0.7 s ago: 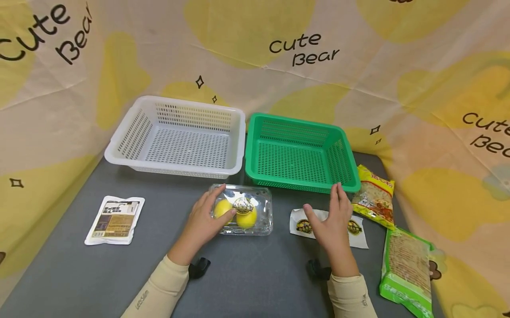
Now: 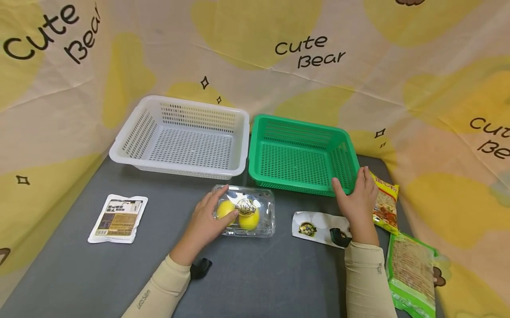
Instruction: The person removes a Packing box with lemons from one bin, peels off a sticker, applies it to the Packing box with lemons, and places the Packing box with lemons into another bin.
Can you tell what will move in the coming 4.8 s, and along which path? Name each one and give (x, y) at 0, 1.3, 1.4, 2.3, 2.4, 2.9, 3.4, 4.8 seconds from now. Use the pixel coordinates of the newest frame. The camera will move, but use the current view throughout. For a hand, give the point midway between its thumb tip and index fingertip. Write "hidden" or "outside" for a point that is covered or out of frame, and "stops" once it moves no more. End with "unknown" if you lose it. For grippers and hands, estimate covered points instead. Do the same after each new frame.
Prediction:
clear plastic box of lemons: (243, 211) (243, 211) (243, 211) (242, 209) (242, 208) (243, 212) (248, 211) (297, 153)

